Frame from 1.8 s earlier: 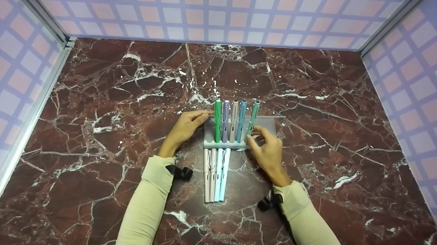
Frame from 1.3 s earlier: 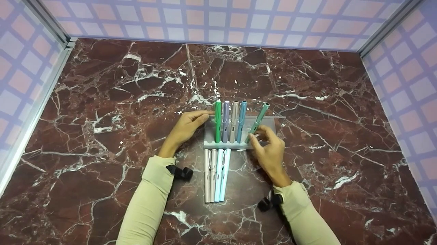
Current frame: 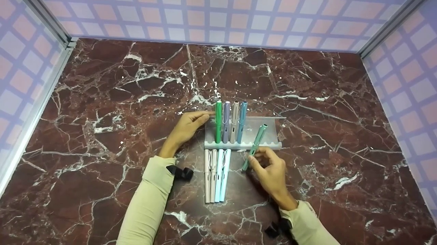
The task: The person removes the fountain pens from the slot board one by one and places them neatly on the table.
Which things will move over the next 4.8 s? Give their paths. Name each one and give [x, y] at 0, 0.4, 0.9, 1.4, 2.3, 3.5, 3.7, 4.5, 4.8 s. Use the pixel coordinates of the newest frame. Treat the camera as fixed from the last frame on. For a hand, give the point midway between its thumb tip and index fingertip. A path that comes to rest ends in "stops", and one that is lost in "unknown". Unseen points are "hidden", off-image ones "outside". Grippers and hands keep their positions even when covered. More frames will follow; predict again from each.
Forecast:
sage green fountain pen: [255, 147] [253, 147] [251, 148] [244, 154] [235, 171] [234, 175] stops
right hand: [249, 151] [247, 152] [245, 152] [240, 159] [231, 176] [232, 179] [231, 177] [237, 157] [244, 146]

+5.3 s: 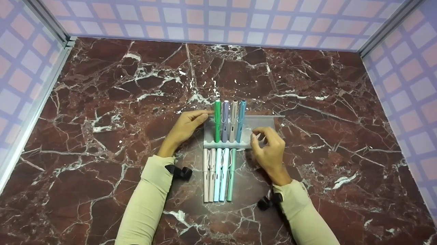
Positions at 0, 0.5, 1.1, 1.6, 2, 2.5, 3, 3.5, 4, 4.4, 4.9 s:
steel blue fountain pen: [241, 122] [241, 122] [241, 122] [241, 122] [241, 122] [242, 121] [250, 122] [256, 122] [256, 126] [259, 130] [268, 134]
right hand: [251, 130] [249, 123] [245, 125] [238, 129] [238, 130] [239, 130] [243, 127] [248, 128] [249, 132] [252, 136] [260, 140]

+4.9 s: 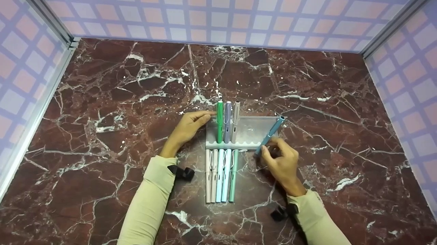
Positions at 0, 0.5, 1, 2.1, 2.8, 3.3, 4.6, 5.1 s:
steel blue fountain pen: [270, 135] [270, 135] [258, 146] [247, 172] [245, 175] [242, 175] stops
right hand: [262, 141] [261, 141] [252, 153] [244, 180] [242, 182] [241, 180] [241, 171] [246, 155]

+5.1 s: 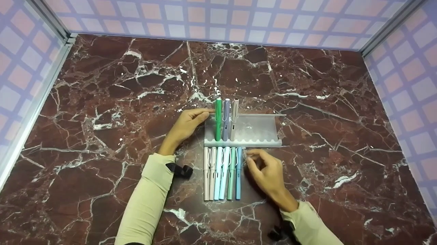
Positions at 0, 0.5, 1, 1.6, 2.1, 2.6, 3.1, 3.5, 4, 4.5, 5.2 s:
beige fountain pen: [234, 120] [234, 120] [234, 120] [234, 120] [235, 120] [236, 120] [246, 121] [257, 122] [264, 135] [259, 152] [257, 164]
right hand: [245, 153] [245, 137] [240, 125] [234, 126] [231, 130] [232, 131] [239, 127] [247, 129] [256, 143] [253, 160] [253, 173]

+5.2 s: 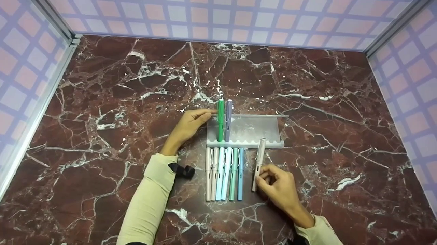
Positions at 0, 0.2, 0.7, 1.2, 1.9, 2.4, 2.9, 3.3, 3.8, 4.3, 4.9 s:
beige fountain pen: [259, 165] [258, 167] [256, 172] [254, 173] [249, 173] stops
right hand: [255, 174] [256, 175] [256, 181] [255, 181] [248, 176] [249, 172] [254, 151] [252, 133] [230, 124] [225, 129] [226, 129]

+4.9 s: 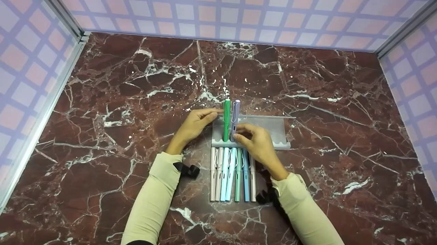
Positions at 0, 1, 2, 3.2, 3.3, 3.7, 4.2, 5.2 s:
purple fountain pen: [235, 120] [258, 128] [272, 161] [265, 175] stops
right hand: [232, 129] [250, 135] [268, 167] [265, 178] [265, 178] [262, 178] [263, 173] [263, 144]

